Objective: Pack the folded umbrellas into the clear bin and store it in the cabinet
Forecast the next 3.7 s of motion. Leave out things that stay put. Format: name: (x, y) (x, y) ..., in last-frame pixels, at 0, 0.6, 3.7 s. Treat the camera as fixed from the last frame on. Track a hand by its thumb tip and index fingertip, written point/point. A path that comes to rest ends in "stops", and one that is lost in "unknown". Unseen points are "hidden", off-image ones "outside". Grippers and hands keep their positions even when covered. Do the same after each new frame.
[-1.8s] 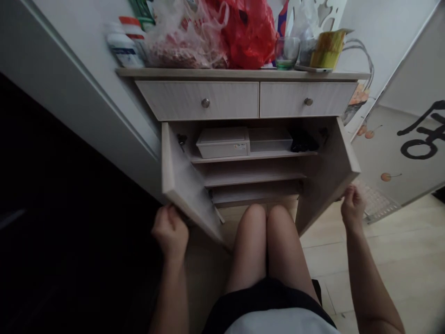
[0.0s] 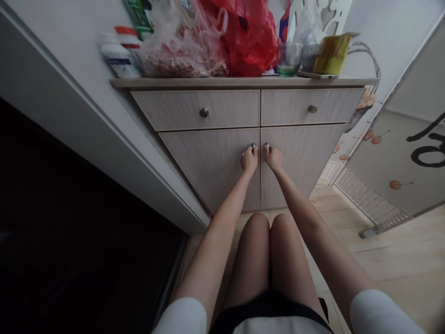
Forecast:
left hand: (256, 148)/(256, 150) (245, 204)/(239, 219) (256, 154)/(259, 158)
right hand: (266, 145)/(267, 150) (289, 193)/(295, 205) (267, 151)/(266, 156)

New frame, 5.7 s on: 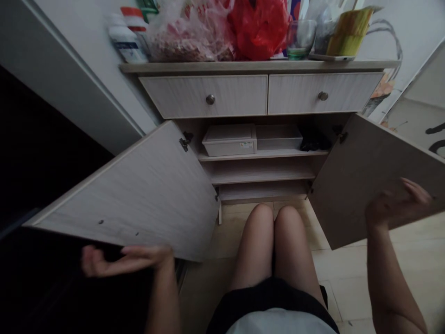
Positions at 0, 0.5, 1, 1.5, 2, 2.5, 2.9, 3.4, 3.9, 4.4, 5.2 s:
clear plastic bin: (278, 138) (278, 138) (277, 137) (276, 135) (288, 137) (277, 191) (273, 200) stops
black patterned folded umbrella: (306, 140) (306, 140) (306, 140) (306, 140) (306, 140) (306, 140) (306, 140) (306, 140) (302, 137) (291, 142) (272, 194)
left hand: (194, 194)/(181, 181) (259, 146)/(259, 141) (259, 141)/(261, 143) (257, 140)/(261, 140) (264, 151)/(264, 151) (247, 213)/(251, 213) (243, 225)/(248, 224) (245, 214)/(241, 204) (244, 216)/(247, 207) stops
right hand: (373, 181)/(379, 170) (292, 142)/(292, 138) (295, 139)/(294, 140) (297, 137)/(294, 137) (312, 149)/(309, 153) (306, 208)/(303, 211) (302, 219)/(300, 221) (305, 148)/(309, 145) (302, 147)/(307, 140) (301, 151)/(303, 145) (292, 195)/(284, 189)

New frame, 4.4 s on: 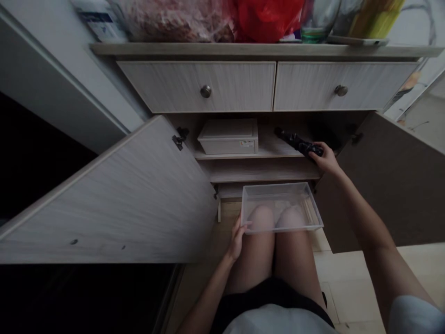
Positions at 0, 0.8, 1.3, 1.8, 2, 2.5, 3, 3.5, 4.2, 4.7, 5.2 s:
black patterned folded umbrella: (299, 143) (277, 203) (275, 199) (278, 197) stops
blue plaid folded umbrella: (320, 134) (320, 134) (320, 134) (320, 134) (318, 135) (307, 140) (287, 203) (277, 213) stops
navy blue folded umbrella: (330, 136) (330, 136) (330, 136) (330, 136) (330, 136) (330, 136) (330, 136) (330, 136) (330, 136) (323, 135) (319, 139)
left hand: (245, 224)/(250, 216) (245, 225)/(250, 216) (244, 224)/(249, 216) (246, 224)/(252, 226) (245, 224)/(252, 225) (245, 223)/(251, 225) (245, 224)/(248, 211) (245, 225)/(245, 209) (245, 224)/(249, 212) stops
right hand: (309, 153)/(311, 146) (298, 203)/(290, 196) (297, 198)/(289, 188) (318, 146)/(323, 139) (316, 148)/(321, 140) (313, 149)/(319, 144) (312, 210)/(304, 197) (301, 215)/(292, 207) (323, 149)/(330, 142) (321, 148)/(331, 142) (323, 148)/(327, 145)

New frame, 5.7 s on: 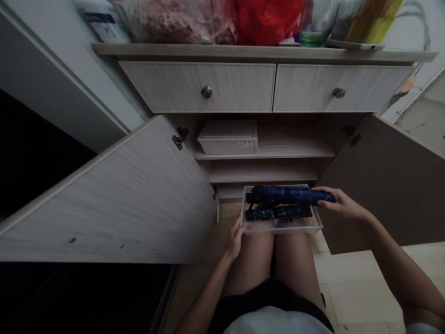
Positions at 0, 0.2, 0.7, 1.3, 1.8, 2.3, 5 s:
navy blue folded umbrella: (291, 196) (287, 215) (280, 221) (278, 223) (280, 222) (280, 222) hidden
white plastic box: (228, 137) (228, 137) (228, 137) (228, 137) (228, 137) (228, 137) (226, 181)
left hand: (244, 224)/(245, 210) (245, 224)/(246, 209) (244, 225)/(246, 209) (244, 225)/(246, 210) (244, 225)/(246, 209) (242, 221)/(244, 208) (191, 191)/(196, 187)
right hand: (317, 201)/(310, 192) (313, 216)/(303, 207) (303, 224)/(292, 214) (302, 226)/(293, 217) (310, 197)/(308, 191) (311, 200)/(301, 203) unknown

